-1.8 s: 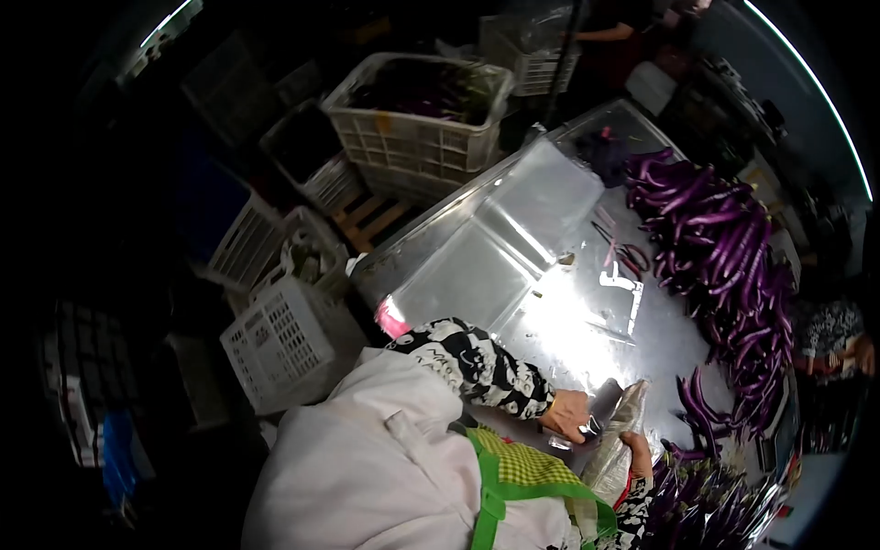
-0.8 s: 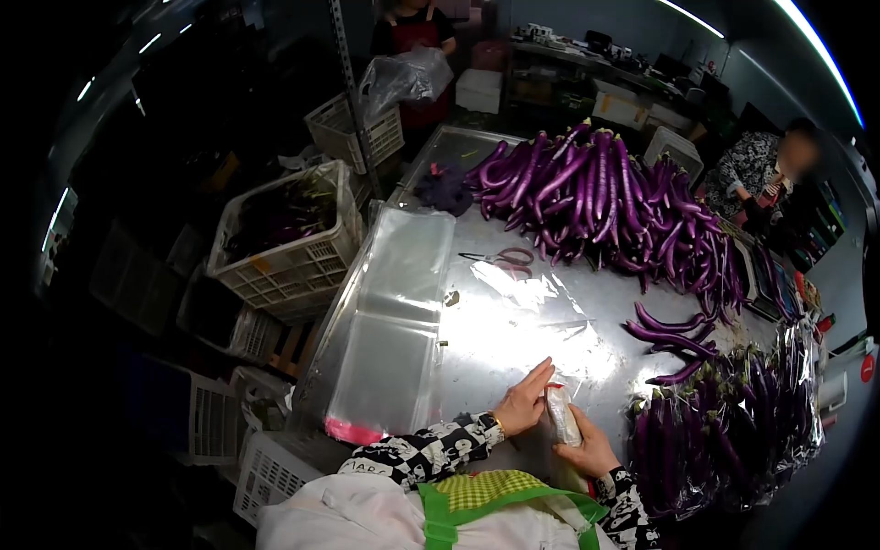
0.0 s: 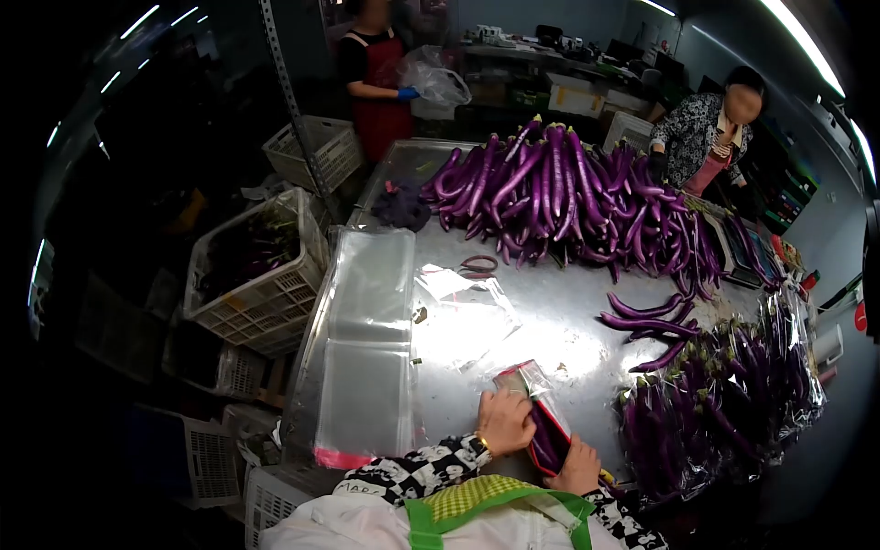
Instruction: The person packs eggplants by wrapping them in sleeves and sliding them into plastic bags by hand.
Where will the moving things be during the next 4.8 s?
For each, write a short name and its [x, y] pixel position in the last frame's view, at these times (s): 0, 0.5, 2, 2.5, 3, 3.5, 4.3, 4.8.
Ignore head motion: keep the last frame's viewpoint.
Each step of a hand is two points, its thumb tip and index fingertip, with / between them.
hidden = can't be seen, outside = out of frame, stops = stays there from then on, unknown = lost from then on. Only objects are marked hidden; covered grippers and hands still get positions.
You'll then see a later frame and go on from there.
red and white woven wrapping sleeve: [545, 423] [541, 416] [554, 434] [561, 445] [574, 442] [603, 393] [565, 417] [557, 402]
bunch of long purple eggplants: [546, 433] [552, 421] [553, 422] [563, 425] [583, 413] [608, 397] [560, 407] [552, 395]
clear plastic bag: [488, 337] [497, 330] [511, 342] [517, 346] [552, 349] [606, 328] [545, 360] [540, 362]
left hand: [527, 416]/[531, 396] [547, 401]/[549, 395] [530, 401]/[531, 401] [539, 406]/[541, 404] [547, 420]/[553, 414] [599, 385]/[613, 370] [564, 427]/[572, 422] [574, 435]/[582, 428]
right hand: [546, 478]/[578, 433] [548, 462]/[567, 433] [560, 459]/[573, 440] [556, 454]/[569, 425] [563, 457]/[574, 427] [582, 436]/[618, 395] [556, 453]/[578, 426] [561, 455]/[577, 437]

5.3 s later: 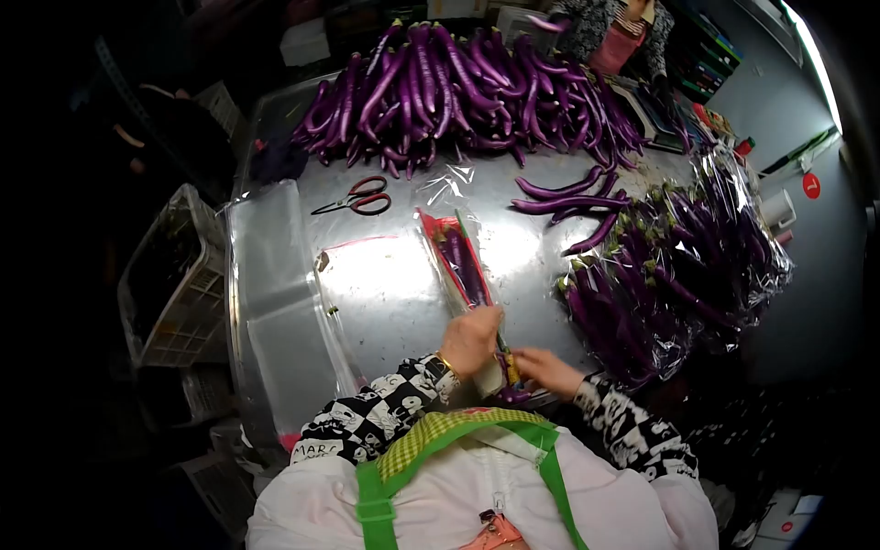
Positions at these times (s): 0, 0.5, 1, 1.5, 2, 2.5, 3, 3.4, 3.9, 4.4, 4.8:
red and white woven wrapping sleeve: [472, 296] [514, 319] [517, 320] [517, 295] [640, 109] outside [614, 196] [527, 272] stops
bunch of long purple eggplants: [472, 286] [524, 334] [528, 323] [551, 308] [501, 256] [483, 166] [456, 130] [489, 290] [459, 270] [453, 290] [453, 290]
clear plastic bag: [459, 254] [478, 275] [498, 293] [472, 265] [516, 245] [482, 160] [467, 112] [487, 295] [462, 288] [457, 300] [457, 314]
left hand: [497, 321]/[501, 311] [528, 225]/[530, 226] [524, 220]/[524, 223] [510, 216]/[513, 219] [563, 58]/[568, 80] [515, 17]/[516, 32] outside [532, 384]/[540, 379] [484, 369]/[487, 364] [453, 390]/[438, 365] [444, 417]/[442, 400]
right hand: [511, 361]/[501, 362] [551, 326]/[544, 334] [561, 367]/[557, 342] [559, 334]/[554, 332] [778, 67]/[756, 80] unknown

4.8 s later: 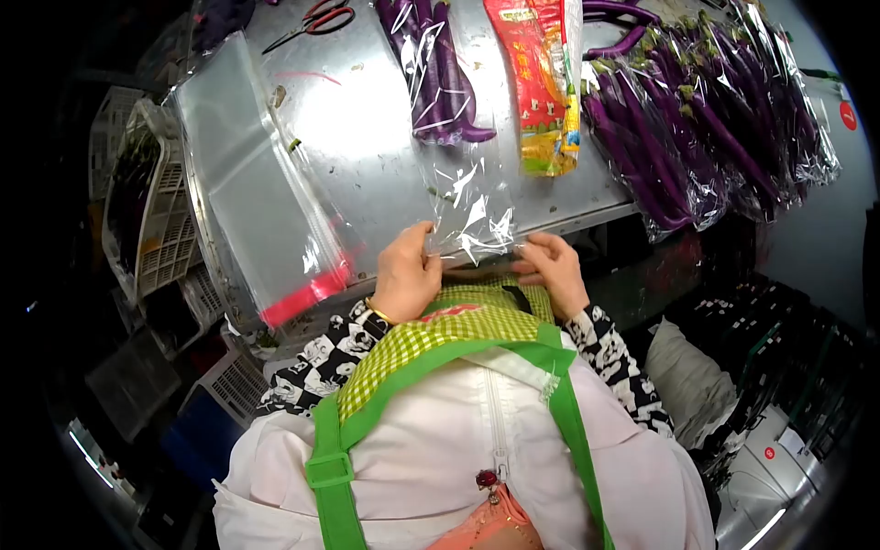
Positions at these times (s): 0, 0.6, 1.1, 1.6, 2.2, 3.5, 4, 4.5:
bunch of long purple eggplants: [435, 69] [435, 69] [435, 69] [438, 65] [431, 40] [447, 83] [439, 70] [440, 60]
clear plastic bag: [447, 117] [447, 126] [444, 118] [455, 94] [447, 64] [461, 97] [456, 84] [451, 70]
left hand: [439, 253]/[435, 230] [448, 254]/[435, 259] [465, 239]/[455, 230] [531, 241]/[516, 241] [559, 231]/[543, 225] [462, 39]/[468, 29] stops
right hand: [526, 242]/[523, 244] [506, 244]/[530, 212] [522, 286]/[517, 270] [460, 128]/[458, 112] [478, 77]/[471, 55] [533, 253]/[539, 218] [458, 113]/[462, 93] [485, 84]/[497, 68]

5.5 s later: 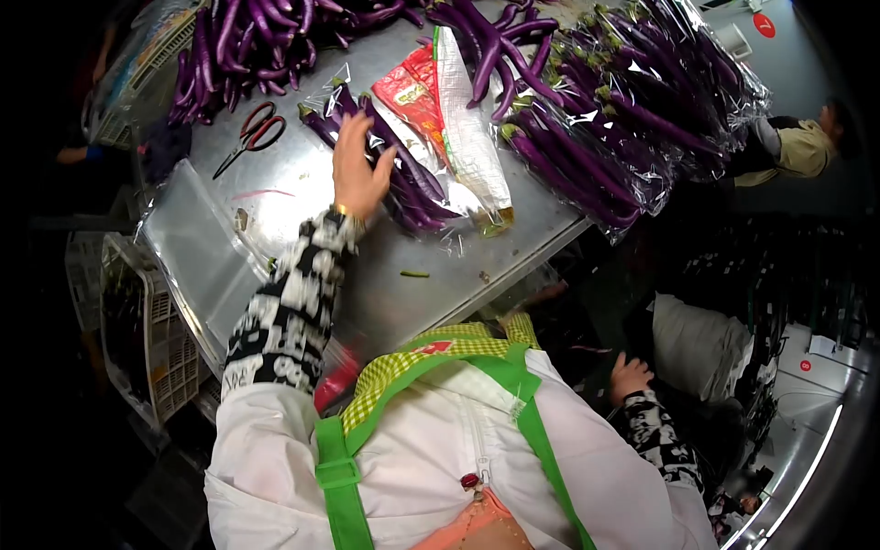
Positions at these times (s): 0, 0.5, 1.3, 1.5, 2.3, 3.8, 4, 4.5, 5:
bunch of long purple eggplants: [382, 162] [383, 164] [383, 164] [383, 164] [383, 164] [364, 154] [368, 161] [407, 154] [573, 173]
clear plastic bag: [396, 172] [416, 196] [425, 213] [425, 215] [418, 208] [371, 162] [370, 167] [406, 164] [573, 174]
left hand: [394, 151]/[372, 127] [483, 297]/[474, 294] [471, 319]/[481, 324] [469, 322]/[478, 328] [428, 275]/[442, 286] [345, 180]/[349, 186] [369, 154]/[350, 173] [380, 171]/[396, 157] [417, 63]/[416, 68]
right hand: [618, 379]/[622, 347] [542, 264]/[555, 236] [490, 336]/[491, 329] [489, 334]/[491, 332] [543, 256]/[555, 274] [370, 159]/[395, 119] [370, 164]/[384, 135] [444, 178]/[426, 152] [621, 165]/[631, 134]

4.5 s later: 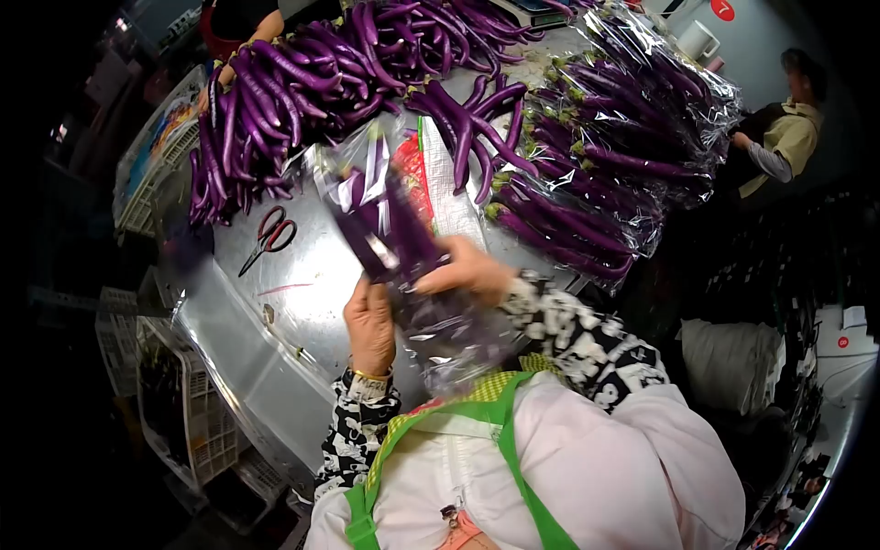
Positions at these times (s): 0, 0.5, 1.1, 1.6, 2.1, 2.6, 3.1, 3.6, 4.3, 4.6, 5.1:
red and white woven wrapping sleeve: [443, 199] [443, 199] [443, 199] [443, 199] [451, 228] [434, 246] [441, 258] [431, 265] [454, 318] stops
bunch of long purple eggplants: [399, 254] [562, 234] stops
clear plastic bag: [401, 261] [562, 234] stops
bunch of long purple eggplants: [462, 133] [462, 133] [453, 142] [340, 133] [400, 248] [397, 257] [460, 247] [445, 249] [434, 327] [435, 332] hidden
left hand: [371, 281]/[385, 265] [394, 169]/[396, 170] [457, 91]/[449, 99] [349, 97]/[350, 95] [378, 212]/[377, 211] [378, 226]/[385, 225] [444, 220]/[409, 237] [403, 267]/[387, 271] [383, 341]/[353, 327] [383, 346]/[374, 328] [382, 309]/[380, 316]
right hand: [421, 285]/[408, 259] [604, 220]/[608, 186] [451, 116]/[468, 123] [421, 172]/[449, 105] [487, 248]/[485, 221] [484, 272]/[474, 263] [517, 253]/[501, 239] [414, 210]/[423, 202] [405, 331]/[388, 315] [400, 332]/[386, 321] [404, 322]/[382, 303]

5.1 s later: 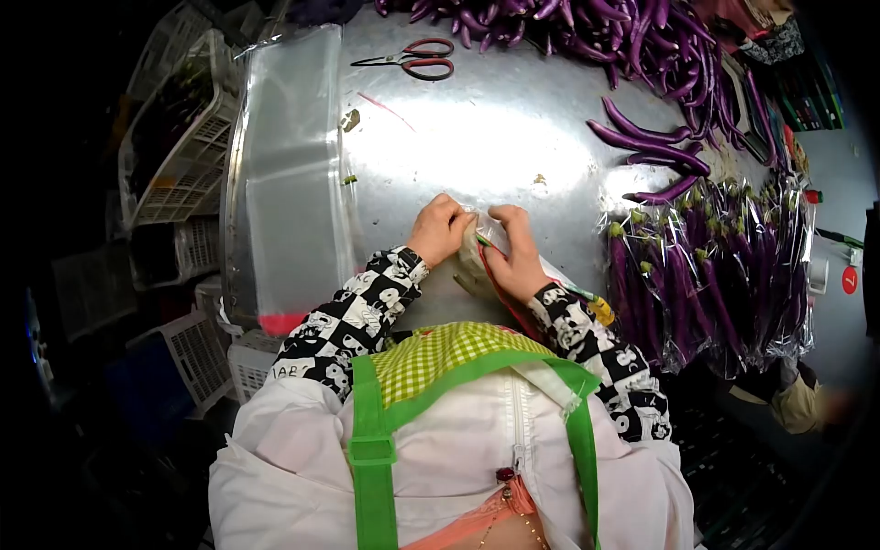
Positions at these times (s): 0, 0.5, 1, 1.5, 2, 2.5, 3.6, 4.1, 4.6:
red and white woven wrapping sleeve: [520, 278] [510, 267] [510, 276] [585, 303] [587, 309] [583, 315] [534, 322] [524, 288] [519, 293]
bunch of long purple eggplants: hidden hidden hidden hidden hidden hidden hidden [518, 272] [525, 294]
clear plastic bag: [296, 176] [292, 185] [295, 193] [434, 189] [436, 219] [438, 209] [496, 189] [474, 185] [465, 192]
left hand: [470, 216]/[461, 218] [331, 260]/[327, 254] [304, 255]/[300, 257] [485, 218]/[481, 216] [450, 292]/[474, 267] [483, 277]/[499, 271] [490, 266]/[504, 217] [487, 286]/[500, 249] [508, 246]/[514, 243]
right hand: [487, 249]/[487, 216] [477, 276]/[472, 226] [491, 271]/[485, 222] [566, 235]/[561, 191] [573, 232]/[551, 207] [554, 247]/[551, 223] [516, 323]/[529, 265] [505, 288]/[537, 234] [527, 324]/[550, 296]

